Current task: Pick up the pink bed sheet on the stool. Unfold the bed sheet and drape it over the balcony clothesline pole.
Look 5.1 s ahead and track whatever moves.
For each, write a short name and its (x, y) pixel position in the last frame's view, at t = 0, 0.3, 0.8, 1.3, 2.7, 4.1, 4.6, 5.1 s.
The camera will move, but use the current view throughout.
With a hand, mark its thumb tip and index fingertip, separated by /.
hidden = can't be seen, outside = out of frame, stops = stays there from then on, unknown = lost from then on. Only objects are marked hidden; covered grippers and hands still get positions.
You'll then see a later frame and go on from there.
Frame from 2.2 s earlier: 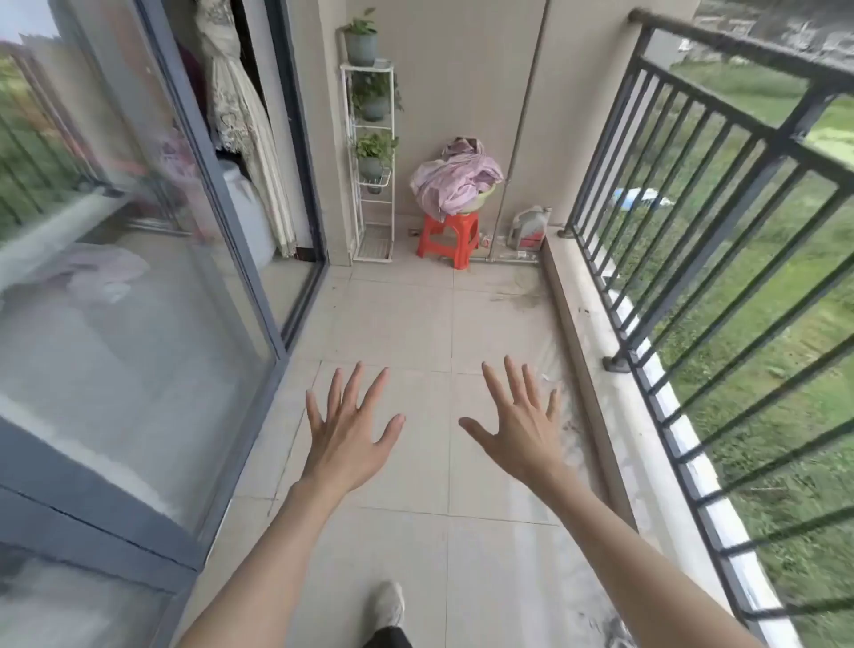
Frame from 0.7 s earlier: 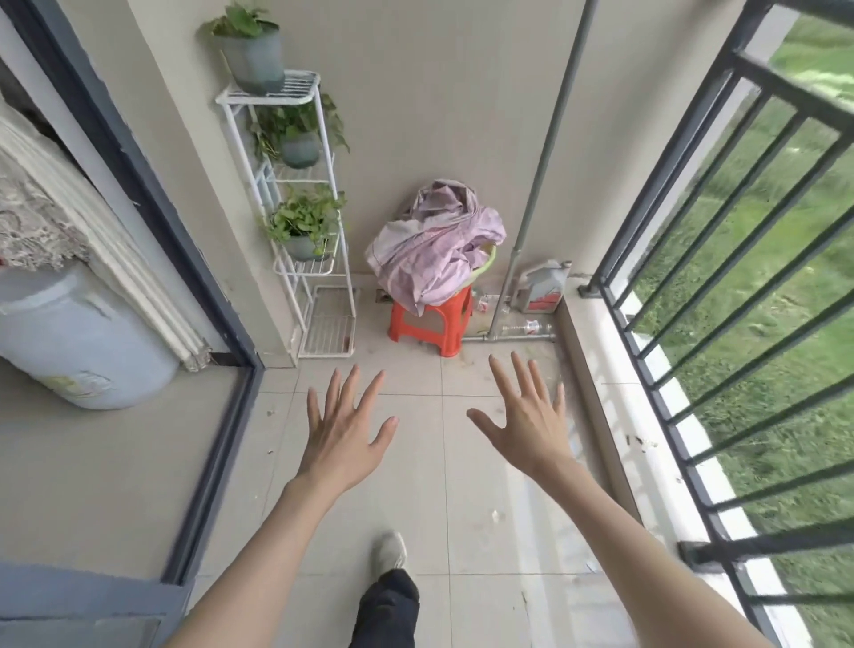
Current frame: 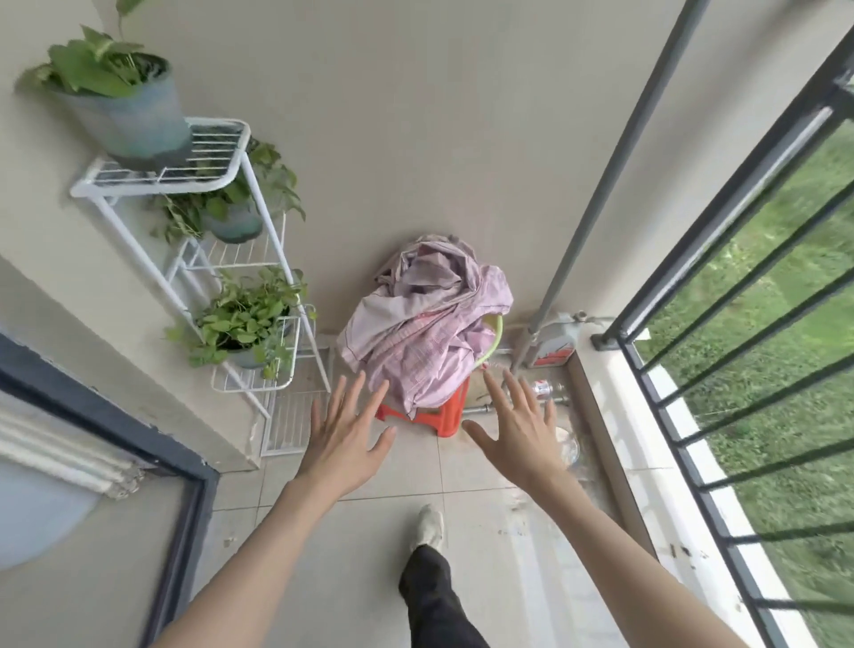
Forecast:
pink patterned bed sheet: (427, 323) (427, 323) (427, 323) (427, 323) (436, 291) outside outside outside
left hand: (393, 427)/(383, 375) (420, 313)/(406, 288) (429, 294)/(425, 279) (445, 299)/(454, 268) (451, 248)/(455, 267) outside outside outside
right hand: (464, 416)/(487, 363) (468, 304)/(487, 272) (468, 283)/(487, 278) (454, 273)/(470, 304) (474, 240)/(460, 254) outside outside outside

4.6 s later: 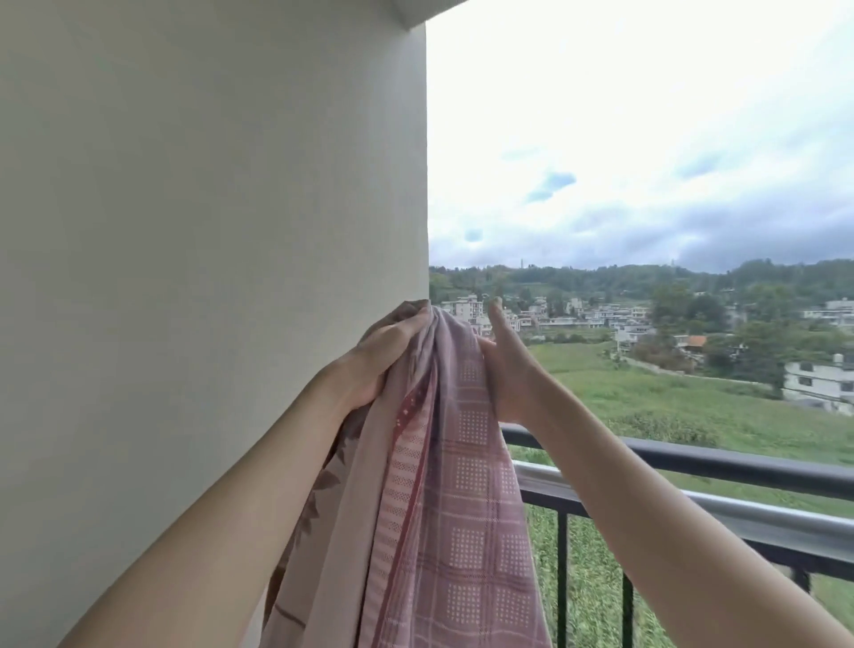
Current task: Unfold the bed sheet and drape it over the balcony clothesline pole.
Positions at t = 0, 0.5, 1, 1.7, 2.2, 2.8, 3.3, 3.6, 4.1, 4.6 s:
pink patterned bed sheet: (420, 488) (445, 509) (479, 516) (496, 501) (522, 451) (592, 494) (600, 508) (590, 507) (584, 502) (628, 511)
left hand: (440, 308)/(437, 331) (430, 326)/(467, 360) (440, 460)/(432, 416) (454, 424)/(449, 432) (490, 320)/(478, 337) (515, 406)/(511, 402) (524, 408)/(529, 408) (526, 420)/(524, 426) (511, 415)/(502, 404) (603, 418)/(585, 410)
right hand: (490, 297)/(423, 338) (458, 352)/(511, 330) (513, 420)/(511, 375) (526, 402)/(536, 427) (555, 409)/(543, 376) (599, 418)/(573, 420) (581, 419)/(589, 425) (569, 407)/(569, 404) (577, 424)/(583, 404) (656, 434)/(665, 407)

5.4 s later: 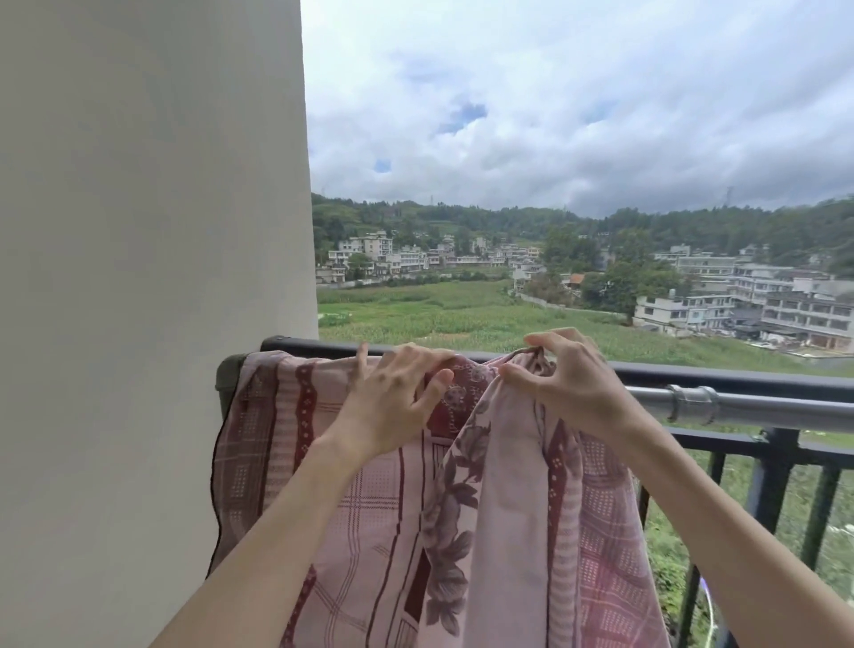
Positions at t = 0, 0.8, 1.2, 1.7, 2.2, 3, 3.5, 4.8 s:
pink patterned bed sheet: (434, 508) (396, 560) (414, 523) (417, 511) (423, 498) (440, 495) (425, 537) (560, 551)
left hand: (454, 372)/(453, 351) (440, 387)/(440, 357) (435, 379)/(440, 353) (420, 378)/(427, 349) (425, 373)/(429, 346) (531, 374)/(520, 332) (539, 367)/(548, 335) (736, 356)/(704, 315)
right hand: (496, 369)/(516, 335) (515, 346)/(531, 384) (568, 309)/(594, 356) (585, 313)/(635, 370) (538, 345)/(557, 349) (647, 300)/(670, 320) (717, 336)/(725, 362) outside

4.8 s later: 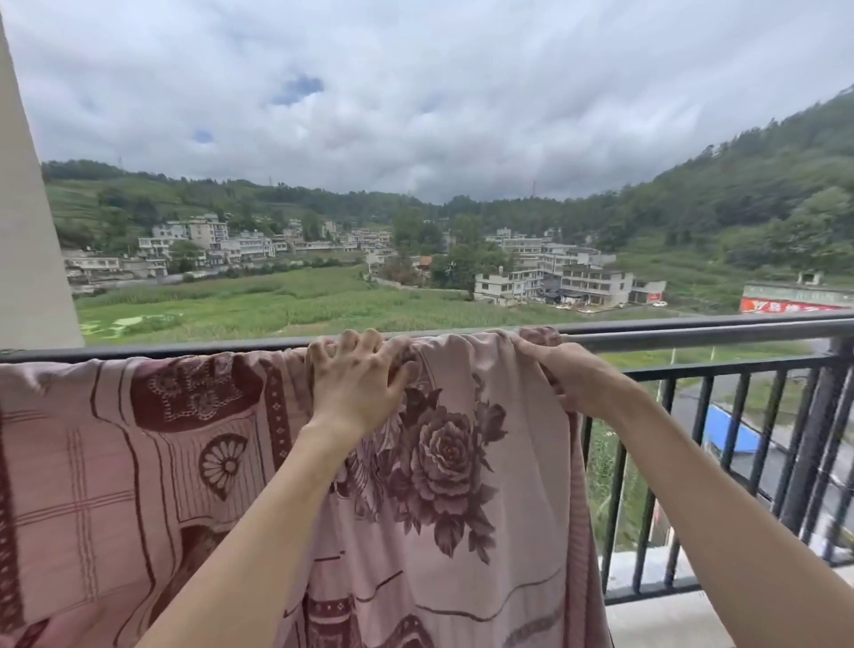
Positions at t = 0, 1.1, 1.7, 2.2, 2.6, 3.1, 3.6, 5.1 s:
pink patterned bed sheet: (320, 501) (361, 449) (427, 415) (458, 409) (411, 418) (460, 413) (399, 472) (233, 559)
left hand: (414, 359)/(407, 332) (393, 328)/(390, 330) (387, 310)/(384, 313) (620, 333)/(588, 314) (505, 336)/(519, 336) (533, 332)/(501, 300) (406, 346)/(399, 349) (240, 411)/(188, 406)
right hand: (504, 334)/(507, 355) (541, 335)/(537, 347) (643, 268)/(640, 275) (609, 298)/(590, 321) (556, 306)/(540, 315) (497, 332)/(486, 319) (429, 350)/(413, 357) (193, 387)/(173, 392)

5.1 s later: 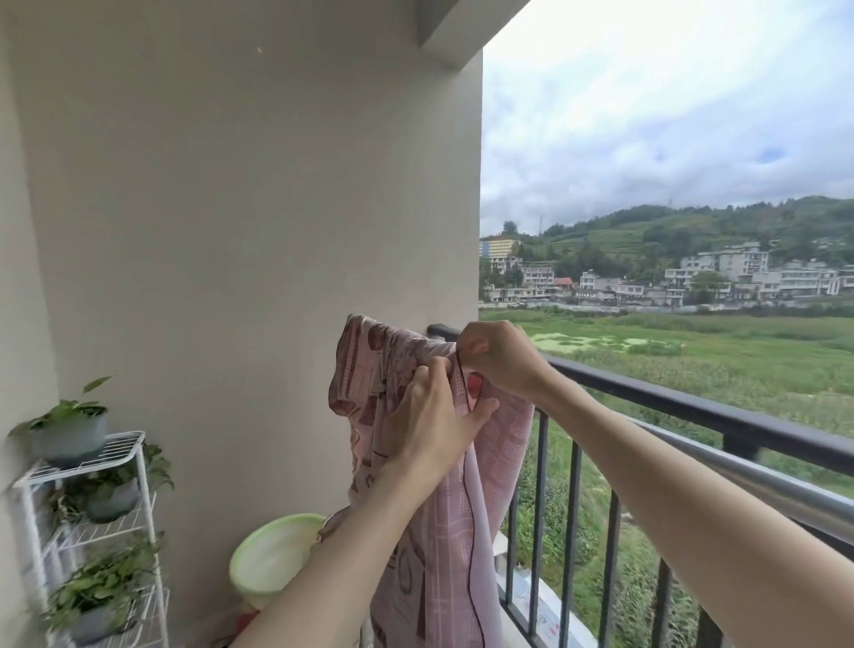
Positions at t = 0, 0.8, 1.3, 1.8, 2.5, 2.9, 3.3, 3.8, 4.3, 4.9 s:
pink patterned bed sheet: (427, 508) (363, 462) (369, 448) (352, 468) (488, 531) (440, 501) (432, 474) (407, 449) (352, 431) (384, 403)
left hand: (486, 389)/(452, 366) (384, 332)/(394, 351) (409, 325)/(413, 348) (515, 358)/(486, 393) (575, 345)/(566, 387) (564, 404)/(546, 445) (591, 362)/(588, 372) (574, 370)/(576, 373) (543, 381)/(544, 387) (568, 360)/(570, 364)
right hand: (467, 354)/(454, 353) (407, 348)/(421, 347) (466, 336)/(456, 328) (573, 331)/(569, 318) (630, 297)/(672, 327) (640, 349)/(650, 367) (702, 316)/(673, 330) (664, 333)/(656, 333) (642, 339)/(637, 337) (651, 317)/(644, 315)

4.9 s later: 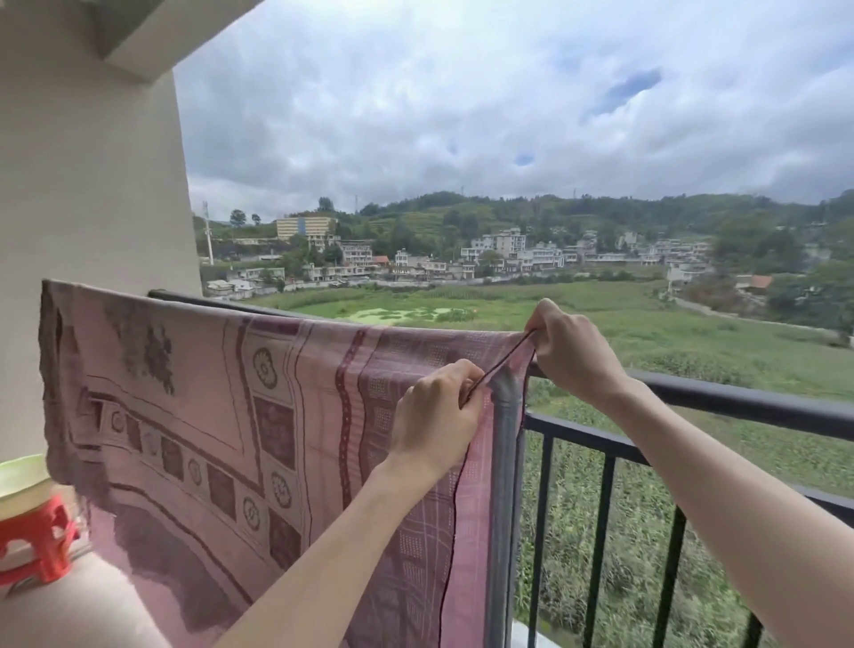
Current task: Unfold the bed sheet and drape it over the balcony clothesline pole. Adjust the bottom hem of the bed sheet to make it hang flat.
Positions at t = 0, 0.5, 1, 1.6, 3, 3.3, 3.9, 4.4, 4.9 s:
pink patterned bed sheet: (287, 454) (240, 457) (90, 514) (141, 511) outside outside outside outside outside
left hand: (485, 378)/(485, 381) (403, 442)/(402, 424) (244, 610)/(246, 618) outside outside outside outside outside outside
right hand: (536, 329)/(530, 327) (449, 384)/(451, 386) outside outside outside outside outside outside outside

